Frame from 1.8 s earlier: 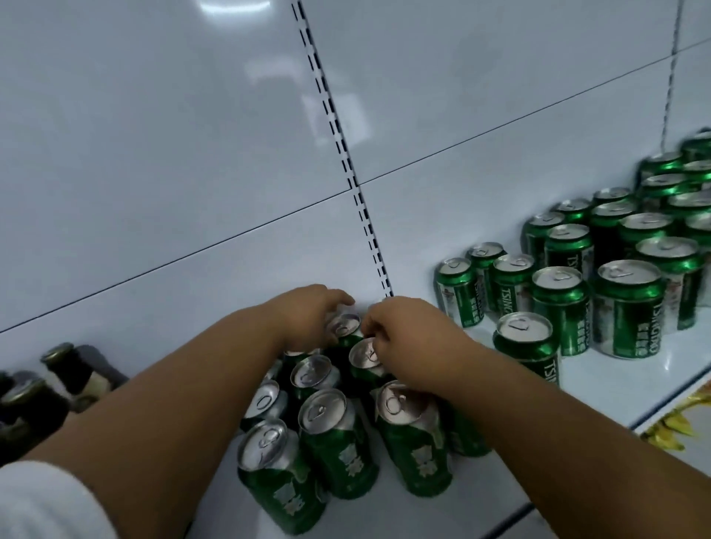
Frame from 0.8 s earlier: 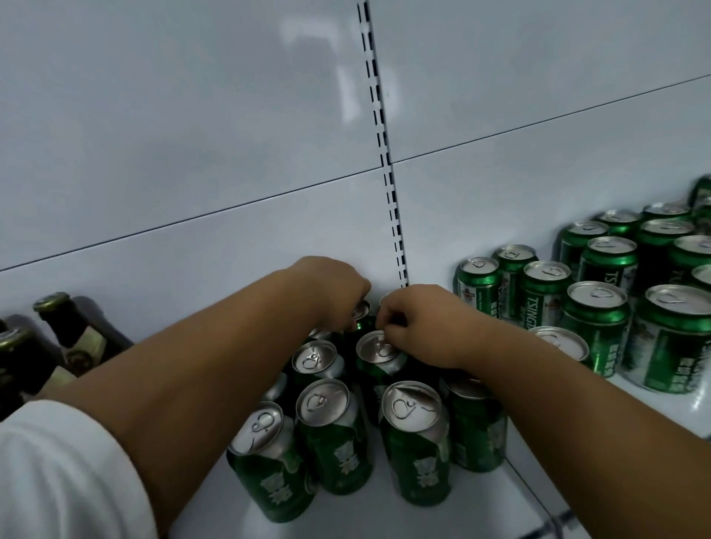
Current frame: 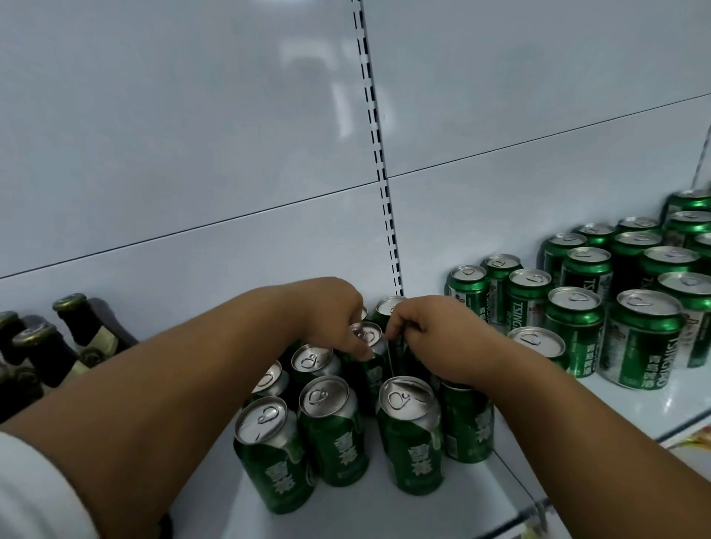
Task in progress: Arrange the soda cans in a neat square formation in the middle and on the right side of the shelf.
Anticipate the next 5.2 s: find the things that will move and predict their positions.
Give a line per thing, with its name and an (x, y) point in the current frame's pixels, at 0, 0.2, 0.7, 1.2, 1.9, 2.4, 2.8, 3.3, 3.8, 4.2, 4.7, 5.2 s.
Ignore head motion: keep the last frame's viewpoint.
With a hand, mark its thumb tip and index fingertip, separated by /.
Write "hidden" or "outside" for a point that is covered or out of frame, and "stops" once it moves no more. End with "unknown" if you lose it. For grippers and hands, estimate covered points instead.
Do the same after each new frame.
green Snow beer can: (410, 435) (410, 435) (410, 435) (395, 424) (387, 415) stops
green Snow beer can: (468, 420) (468, 420) (468, 420) (468, 420) (461, 386) (460, 410) stops
green Snow beer can: (426, 350) (426, 350) (426, 350) (426, 350) (426, 350) (426, 350) (426, 350) (426, 350) (426, 350) (426, 347) (414, 347) (420, 389)
left hand: (371, 354)/(343, 330) (375, 355)/(337, 334) (406, 385)/(379, 369) (406, 410)/(386, 371) (407, 378)/(378, 348) (389, 298)/(390, 278) (397, 318)/(410, 295) (403, 308)/(392, 299) (421, 322)/(427, 304) (419, 348)/(441, 316) (410, 342)/(430, 312) (467, 368)/(479, 336)
right hand: (412, 325)/(387, 339) (408, 326)/(381, 338) (432, 339)/(402, 341) (442, 438)/(434, 425) (420, 406)/(411, 382) (433, 305)/(419, 301) (434, 308)/(422, 319) (422, 308)/(418, 317) (451, 310)/(441, 315) (459, 359)/(455, 334) (459, 370)/(463, 350) (449, 420)/(472, 371)

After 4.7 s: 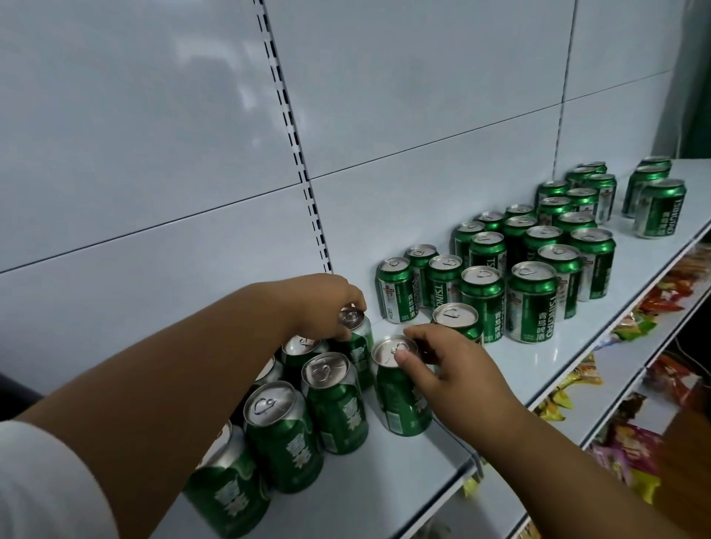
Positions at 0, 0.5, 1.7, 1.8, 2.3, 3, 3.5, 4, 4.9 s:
green Snow beer can: (401, 386) (403, 387) hidden hidden (390, 382) (390, 382) (390, 382) (381, 372) (384, 373)
green Snow beer can: hidden hidden hidden hidden hidden (244, 396) (221, 401) (202, 406) (201, 405)
green Snow beer can: (354, 339) (365, 375) (365, 375) (365, 375) (365, 375) (365, 375) (365, 375) (348, 327) (348, 325)
green Tsingtao can: (457, 325) (457, 325) (465, 338) (467, 337) (507, 308) (503, 324) stops
left hand: (350, 334)/(365, 304) (404, 347)/(411, 317) (464, 339)/(453, 295) (469, 337)/(453, 308) (516, 310)/(485, 291) (418, 317)/(400, 297) (272, 384)/(261, 361) (165, 416)/(168, 393) (181, 397)/(201, 383)
right hand: (397, 351)/(398, 333) (394, 398)/(408, 350) (446, 375)/(435, 358) (448, 372)/(435, 357) (493, 344)/(475, 329) (424, 343)/(413, 319) (387, 323)/(373, 313) (390, 301)/(360, 313) (373, 290)/(328, 315)

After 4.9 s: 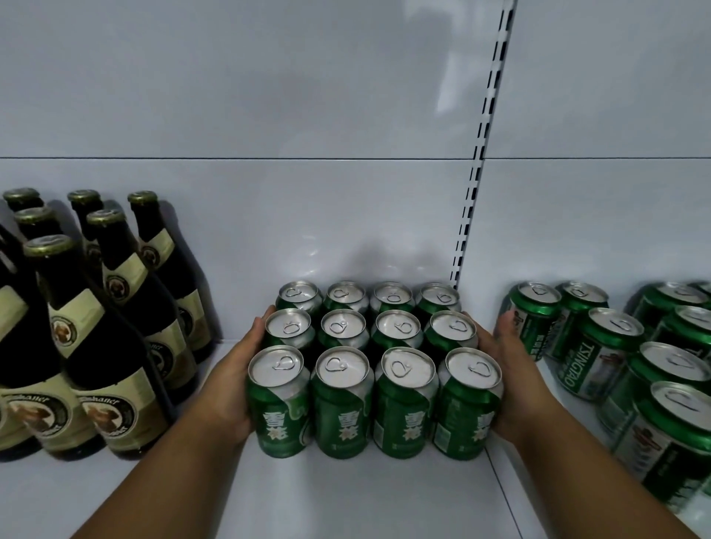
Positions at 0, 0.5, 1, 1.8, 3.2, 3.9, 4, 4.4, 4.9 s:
green Snow beer can: (280, 402) (279, 401) (279, 401) (279, 398) (273, 406) (272, 393) (272, 391) (272, 384) (272, 384)
green Snow beer can: (342, 402) (341, 401) (342, 400) (342, 400) (342, 400) (332, 426) (333, 426) (368, 432) (447, 446)
green Snow beer can: (403, 402) (403, 404) (404, 404) (404, 404) (394, 408) (397, 410) (397, 410) (406, 420) (383, 400)
green Snow beer can: (467, 403) (467, 406) (467, 407) (466, 406) (466, 389) (459, 410) (459, 409) (462, 403) (465, 408)
left hand: (276, 318)/(298, 312) (274, 320)/(299, 315) (222, 335)/(246, 322) (299, 429)/(247, 361) (295, 427)/(256, 349) (343, 418)/(353, 364) (339, 419)/(353, 366) (426, 411)/(437, 349) (508, 404)/(485, 354)
right hand: (500, 311)/(435, 311) (500, 312)/(439, 311) (505, 336)/(474, 339) (447, 429)/(488, 410) (388, 416)/(415, 367) (461, 410)/(461, 355) (460, 411)/(462, 357) (466, 441)/(489, 366) (480, 429)/(493, 385)

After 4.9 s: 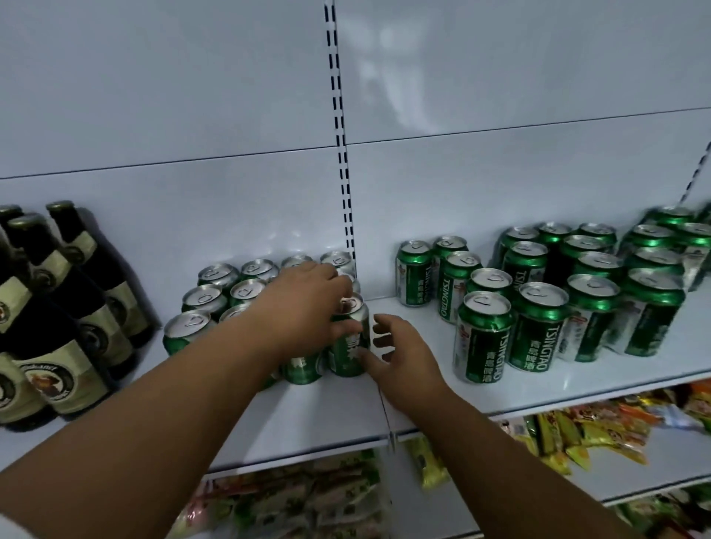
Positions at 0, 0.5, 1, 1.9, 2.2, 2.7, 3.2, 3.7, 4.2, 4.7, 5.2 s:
green Tsingtao can: (458, 286) (458, 286) (458, 286) (458, 286) (456, 284) (438, 284) (432, 287) (426, 294) (424, 295) (435, 291) (434, 272)
left hand: (362, 322)/(352, 291) (403, 257)/(409, 245) (422, 263)/(430, 241) (424, 260)/(424, 248) (449, 275)/(480, 253) (445, 271)/(446, 247) (430, 276)/(447, 256) (462, 271)/(421, 253) (429, 285)/(448, 265) (430, 276)/(462, 262) (471, 279)/(484, 267)
right hand: (358, 350)/(368, 317) (406, 302)/(424, 282) (410, 305)/(417, 285) (407, 300)/(421, 280) (410, 302)/(418, 284) (413, 314)/(428, 293) (412, 312)/(441, 286) (411, 313)/(451, 294) (411, 314)/(429, 297) (410, 312)/(442, 293) (411, 317)/(437, 295)

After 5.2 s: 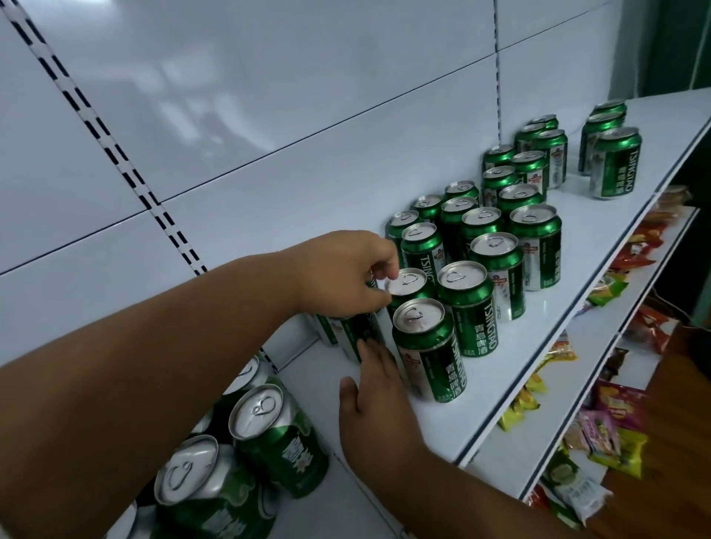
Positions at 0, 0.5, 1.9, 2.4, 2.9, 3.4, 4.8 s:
green Tsingtao can: (429, 350) (428, 347) (381, 346) stops
green Tsingtao can: (409, 288) hidden (415, 295) (411, 324) (417, 312) (421, 310) (381, 251)
left hand: (390, 296)/(396, 276) (424, 342)/(436, 297) (387, 241)/(392, 240) (357, 264)/(366, 244) (364, 257)/(373, 238) (411, 301)/(412, 269) (362, 241)/(388, 211)
right hand: (348, 370)/(362, 327) (383, 389)/(373, 375) (427, 327)/(417, 289) (393, 269)/(376, 267) (404, 273)/(397, 269) (427, 260)/(417, 264) (410, 242)/(397, 237)

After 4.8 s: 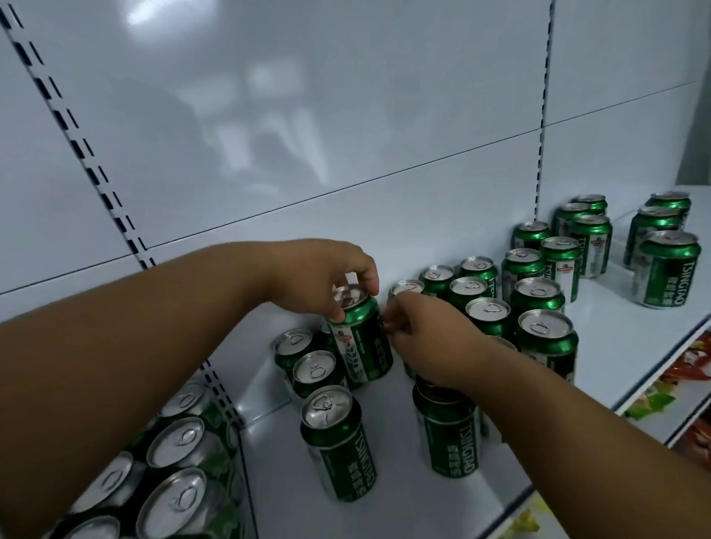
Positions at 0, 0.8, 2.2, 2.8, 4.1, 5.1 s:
green Tsingtao can: (360, 336) (375, 376) (372, 349) stops
green Tsingtao can: (448, 428) (448, 428) (390, 411) stops
green Tsingtao can: (419, 322) (419, 322) (419, 322) (423, 334) (390, 323) (400, 322)
green Tsingtao can: (407, 291) (407, 291) (407, 291) (407, 291) (407, 291) (430, 308)
left hand: (342, 320)/(376, 292) (355, 358)/(388, 337) (404, 386)/(350, 368) (426, 316)/(412, 287) (394, 307)/(366, 297) (447, 283)/(426, 273)
right hand: (396, 330)/(384, 319) (422, 336)/(390, 340) (426, 399)/(408, 389) (449, 343)/(428, 331) (418, 328)/(390, 327) (433, 339)/(433, 317)

